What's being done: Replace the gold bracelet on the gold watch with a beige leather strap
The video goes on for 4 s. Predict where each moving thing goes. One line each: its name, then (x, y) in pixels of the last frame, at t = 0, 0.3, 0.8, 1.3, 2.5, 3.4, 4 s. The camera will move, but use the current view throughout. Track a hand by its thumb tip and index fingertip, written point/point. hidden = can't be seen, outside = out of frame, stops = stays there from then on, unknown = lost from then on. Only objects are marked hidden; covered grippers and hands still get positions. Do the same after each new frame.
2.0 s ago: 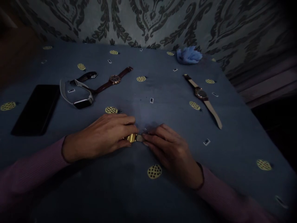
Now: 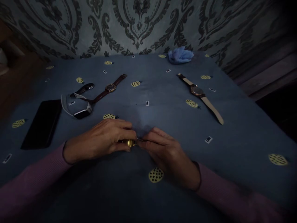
beige leather strap piece: (137, 143) (138, 143) (142, 143) (145, 143) (142, 143) stops
small metal screwdriver tool: (141, 139) (141, 139) (142, 138) (144, 154) (142, 147) stops
right hand: (145, 142)/(134, 149) (142, 142)/(139, 151) (144, 143)/(139, 147) (152, 155)/(147, 164) (149, 147)/(148, 158) (148, 147)/(148, 157) (146, 147)/(149, 158)

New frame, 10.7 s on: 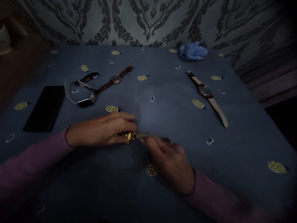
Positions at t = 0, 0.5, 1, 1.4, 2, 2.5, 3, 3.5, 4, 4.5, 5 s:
gold watch: (130, 136) (131, 155) (127, 140) (120, 121) (119, 124) (104, 130) stops
beige leather strap piece: (144, 136) (156, 111) (156, 111) (157, 110) (154, 116) (162, 115) (192, 122) (191, 122) (178, 135) (168, 142) (170, 144)
small metal screwdriver tool: (140, 140) (145, 133) (161, 127) (165, 105) (164, 116) (173, 115) (198, 116) (198, 117) (183, 127) (173, 135) (174, 136)
left hand: (127, 139)/(129, 141) (129, 163)/(129, 164) (124, 146)/(133, 142) (123, 129)/(124, 126) (123, 129)/(124, 126) (144, 103)/(147, 104) (154, 97)/(151, 101) (151, 99)/(152, 101) (165, 127)/(156, 131) (163, 133)/(152, 139) (161, 132)/(151, 139)
right hand: (149, 142)/(144, 149) (152, 135)/(147, 142) (165, 128)/(159, 134) (163, 108)/(162, 111) (158, 117)/(160, 126) (164, 116)/(170, 125) (192, 113)/(185, 118) (191, 115)/(184, 118) (179, 127)/(161, 118) (166, 137)/(152, 125) (166, 138)/(154, 127)

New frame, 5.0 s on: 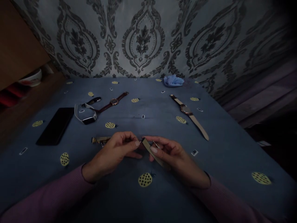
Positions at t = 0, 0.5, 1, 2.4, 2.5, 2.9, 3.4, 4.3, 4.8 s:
gold watch: (102, 141) (102, 141) (102, 141) (119, 142) (120, 144) (119, 146) stops
beige leather strap piece: (152, 151) (150, 152) (150, 153) (136, 149) (134, 149) (132, 151) stops
small metal screwdriver tool: (155, 145) (155, 146) (154, 146) (144, 145) (142, 145) (140, 146) stops
left hand: (144, 141)/(138, 147) (145, 141)/(139, 148) (145, 140)/(139, 147) (119, 146)/(120, 141) (120, 147)/(120, 142) (119, 149)/(121, 144) stops
right hand: (149, 146)/(142, 138) (147, 148)/(140, 139) (147, 149)/(140, 141) (134, 150)/(139, 152) (133, 152)/(138, 153) (131, 152)/(137, 154) (130, 154)/(136, 154) stops

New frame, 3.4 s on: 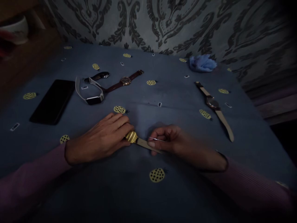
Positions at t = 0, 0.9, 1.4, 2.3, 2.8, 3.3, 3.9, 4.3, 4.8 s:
gold watch: (132, 137) (131, 138) (133, 140) (132, 141) (131, 141) (132, 142) (135, 146) (135, 147) (137, 148)
left hand: (132, 140)/(132, 134) (131, 141)/(134, 134) (132, 142)/(134, 134) (132, 142)/(133, 136) (131, 144)/(134, 136) (131, 143)/(134, 137) (133, 144)/(138, 142) (134, 146)/(132, 146) (136, 147)/(135, 149)

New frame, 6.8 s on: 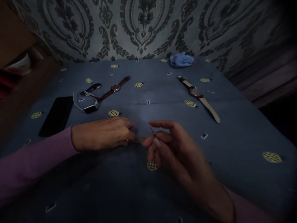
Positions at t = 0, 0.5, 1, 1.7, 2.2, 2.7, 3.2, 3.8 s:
small metal screwdriver tool: (154, 133) (143, 137) (142, 143) (139, 142) (138, 142) (139, 142) (139, 143) (138, 144)
right hand: (152, 141)/(146, 131) (144, 139)/(144, 143) (148, 140)/(144, 142) (144, 143)/(139, 149) (144, 142)/(138, 147) (144, 142)/(135, 146) stops

